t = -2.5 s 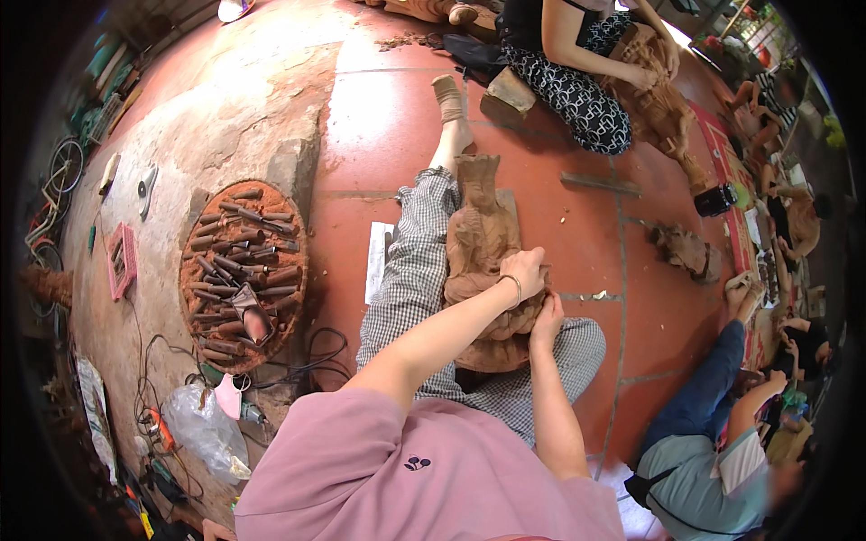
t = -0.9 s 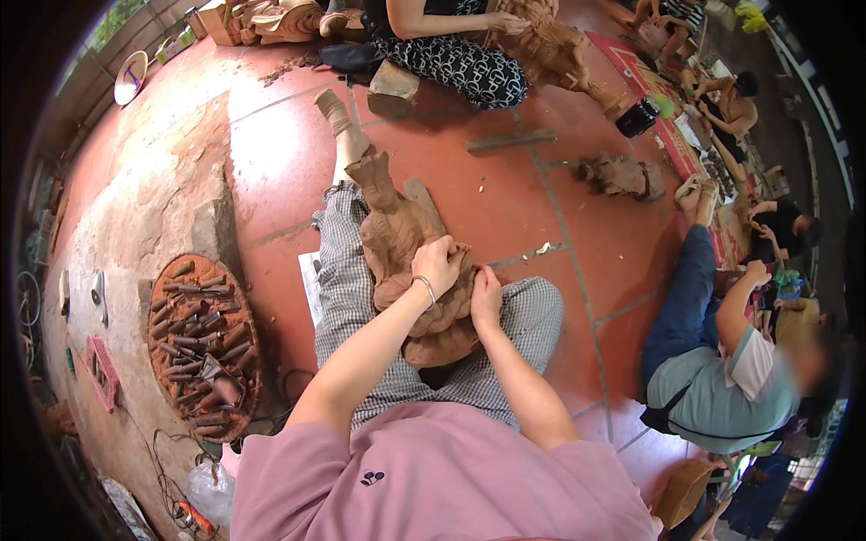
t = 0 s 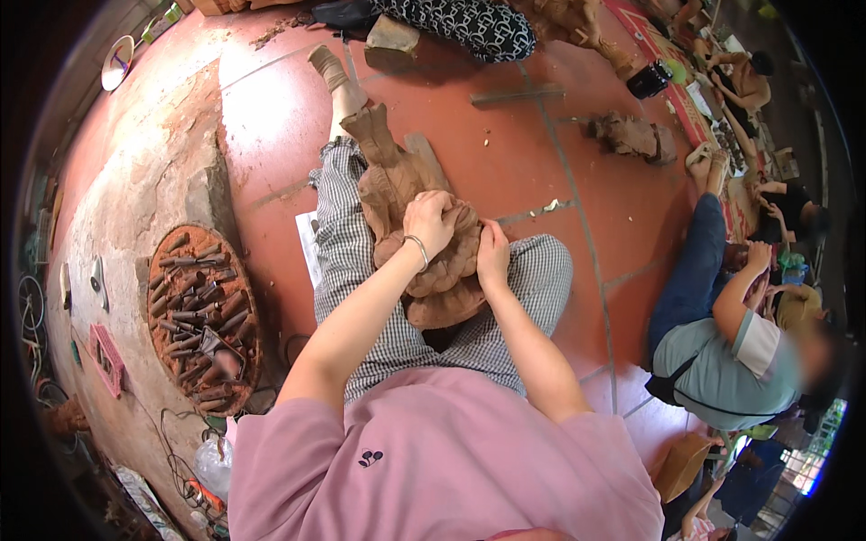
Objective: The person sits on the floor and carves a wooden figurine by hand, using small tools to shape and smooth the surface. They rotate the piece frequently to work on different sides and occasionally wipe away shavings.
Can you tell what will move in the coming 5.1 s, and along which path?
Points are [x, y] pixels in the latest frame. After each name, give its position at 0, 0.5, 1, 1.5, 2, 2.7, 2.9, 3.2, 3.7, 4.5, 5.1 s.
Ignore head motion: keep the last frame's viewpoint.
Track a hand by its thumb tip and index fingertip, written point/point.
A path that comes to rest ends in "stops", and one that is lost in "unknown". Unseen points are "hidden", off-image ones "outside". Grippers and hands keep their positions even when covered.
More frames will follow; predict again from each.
small folded brown sandpaper: [455, 210] [426, 216] [462, 202] [471, 198] [472, 201] [473, 205] [474, 205] [461, 190] [465, 193] [465, 197] [469, 198]
left hand: [457, 207]/[446, 210] [429, 211]/[418, 216] [462, 203]/[451, 204] [470, 200]/[457, 199] [476, 203]/[467, 200] [471, 203]/[462, 206] [471, 206]/[461, 207] [464, 187]/[453, 193] [468, 192]/[455, 196] stops

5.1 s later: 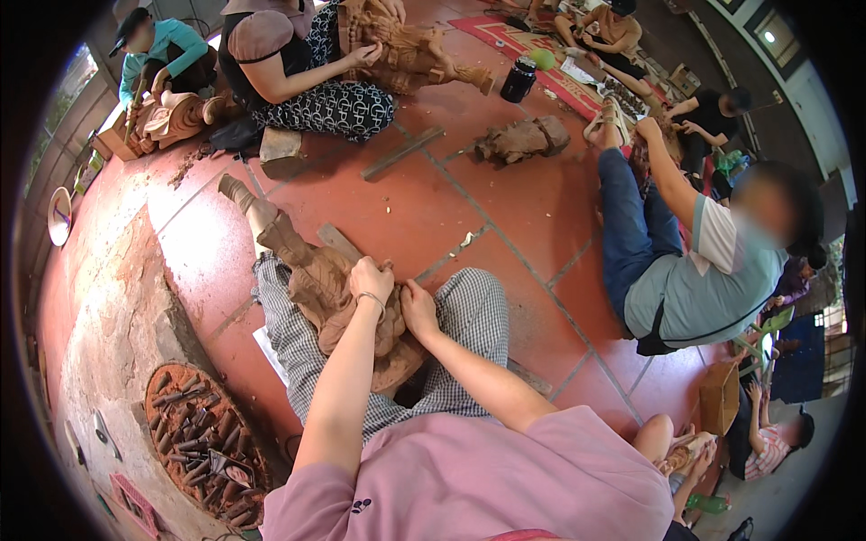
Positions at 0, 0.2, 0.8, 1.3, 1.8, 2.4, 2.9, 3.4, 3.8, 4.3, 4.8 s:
small folded brown sandpaper: [387, 266] [386, 266] [384, 268] [380, 266] [382, 266] [387, 282] [384, 283] [387, 276] [361, 254] [380, 285] [384, 278]
left hand: [388, 263]/[376, 270] [388, 267]/[378, 270] [388, 265]/[376, 269] [383, 263]/[373, 270] [386, 267]/[375, 272] [385, 285]/[376, 285] [381, 287]/[375, 282] [387, 276]/[379, 277] [364, 258]/[360, 264] [380, 291]/[368, 292] [392, 276]/[380, 279]

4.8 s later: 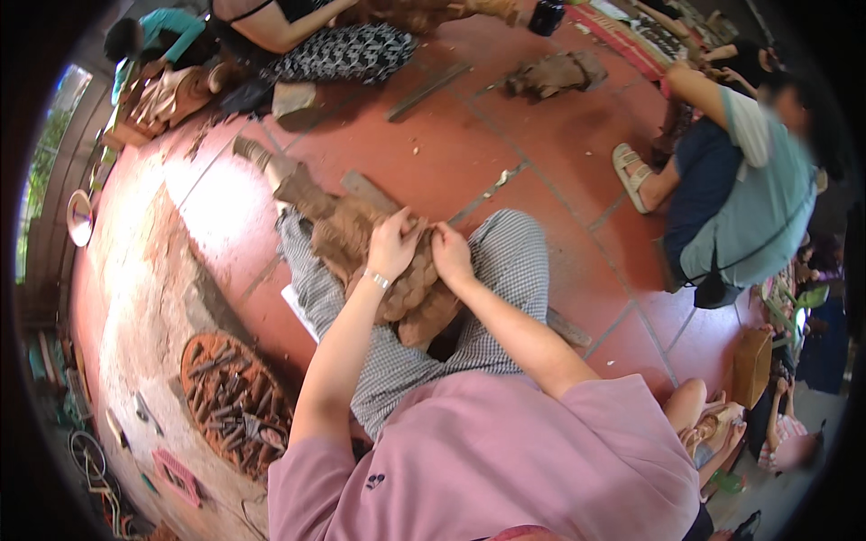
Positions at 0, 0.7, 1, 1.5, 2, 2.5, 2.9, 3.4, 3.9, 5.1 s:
carved wooden seated Buddha figurine: [368, 253] [367, 251] [367, 256] [377, 250] [384, 240] [382, 239] [372, 251] [371, 248] [369, 249] [365, 243]
small folded brown sandpaper: [413, 223] [415, 206] [404, 213] [444, 211] [458, 220] [460, 214] [380, 256] [359, 290] [350, 298] [344, 298]
left hand: [421, 221]/[408, 225] [412, 208]/[403, 212] [406, 224]/[397, 213] [357, 257]/[339, 248] [350, 270]/[345, 265] [363, 281]/[355, 268] [358, 288]/[356, 273] [416, 301]/[357, 288] [399, 304]/[351, 287] [398, 301]/[350, 286]
right hand: [436, 231]/[431, 228] [434, 228]/[436, 220] [411, 223]/[412, 197] [447, 212]/[448, 217] [454, 221]/[453, 222] [459, 217]/[457, 217] [389, 259]/[384, 249] [371, 290]/[360, 285] [355, 296]/[353, 289] [352, 299]/[348, 294]

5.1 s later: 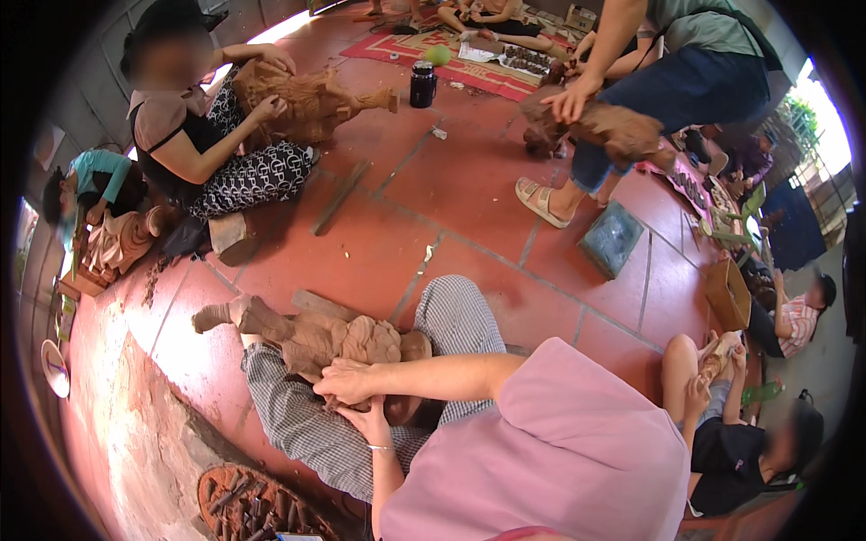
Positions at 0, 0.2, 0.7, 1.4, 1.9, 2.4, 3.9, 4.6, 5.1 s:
small folded brown sandpaper: [329, 402] [325, 405] [328, 402] [323, 398] [320, 395] [323, 389] stops
left hand: [376, 390]/[330, 390] [377, 390]/[330, 393] [374, 389]/[330, 394] [365, 396]/[332, 389] [325, 395]/[316, 387] [328, 394]/[322, 392] stops
right hand: [336, 400]/[331, 397] [332, 402]/[327, 398] [333, 401]/[330, 396] [321, 402]/[319, 398] [328, 397]/[327, 392] [352, 348]/[353, 336] [349, 349]/[353, 346] stops

